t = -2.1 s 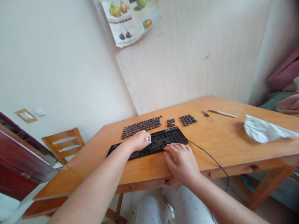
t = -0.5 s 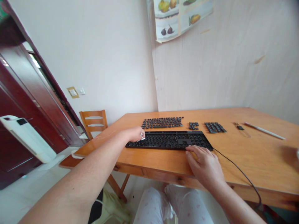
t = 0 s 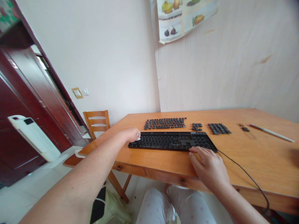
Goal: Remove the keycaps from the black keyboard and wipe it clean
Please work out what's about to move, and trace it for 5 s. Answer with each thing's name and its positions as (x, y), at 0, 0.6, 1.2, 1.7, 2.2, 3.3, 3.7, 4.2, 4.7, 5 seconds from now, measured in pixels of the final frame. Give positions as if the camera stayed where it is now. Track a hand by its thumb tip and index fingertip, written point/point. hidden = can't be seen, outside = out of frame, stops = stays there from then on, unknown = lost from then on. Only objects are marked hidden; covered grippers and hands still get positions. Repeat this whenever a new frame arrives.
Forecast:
small crumpled white wipe: (138, 136) (142, 131) (174, 135) (154, 134) (137, 135) (156, 136) (145, 136) (135, 136) (137, 139) (141, 144)
left hand: (137, 140)/(138, 140) (142, 134)/(143, 135) (173, 137)/(174, 137) (154, 136)/(155, 137) (135, 137)/(136, 138) (155, 139)/(157, 140) (144, 138)/(146, 140) (137, 137)/(137, 139) (138, 136)/(139, 133) (143, 141)/(142, 138)

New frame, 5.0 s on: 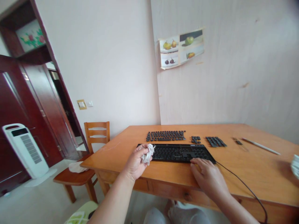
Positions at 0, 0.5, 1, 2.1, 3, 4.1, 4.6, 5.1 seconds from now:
small crumpled white wipe: (148, 154) (168, 167) (171, 169) (169, 166) (171, 164) (178, 161) (180, 162) (180, 163)
left hand: (149, 151)/(149, 148) (171, 163)/(169, 162) (175, 163)/(174, 165) (161, 155)/(170, 154) (162, 158)/(163, 159) (180, 170)/(180, 160) (181, 176)/(184, 165) (179, 170)/(181, 161)
right hand: (194, 165)/(191, 163) (195, 165)/(190, 161) (181, 169)/(178, 159) (172, 174)/(171, 164) (182, 168)/(180, 165) (180, 163)/(177, 158) (179, 165)/(176, 162) (180, 165)/(180, 159)

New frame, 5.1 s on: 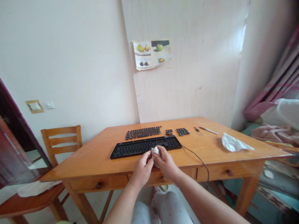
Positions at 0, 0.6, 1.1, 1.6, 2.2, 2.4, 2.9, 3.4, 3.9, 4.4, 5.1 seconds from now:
small crumpled white wipe: (155, 152) (156, 153) (175, 138) (165, 135) (156, 139) (161, 138) (172, 135) (174, 136) (173, 138) (176, 142) (169, 136)
left hand: (154, 158)/(156, 151) (156, 157)/(158, 159) (156, 152)/(150, 137) (156, 152)/(150, 136) (157, 152)/(151, 139) stops
right hand: (155, 155)/(155, 150) (158, 154)/(155, 151) (174, 137)/(174, 138) (165, 135)/(165, 137) (156, 138)/(156, 140) (161, 137)/(161, 139) (172, 135)/(173, 137) (175, 135)/(175, 136) (175, 138)/(176, 139) (178, 142)/(179, 144) (171, 137)/(172, 138)

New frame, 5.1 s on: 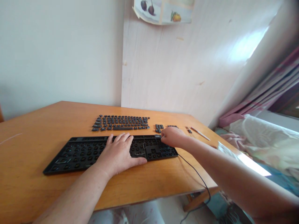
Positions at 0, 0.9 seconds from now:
small crumpled white wipe: (162, 136) (166, 149)
right hand: (165, 139)/(164, 139) (169, 150)/(170, 152)

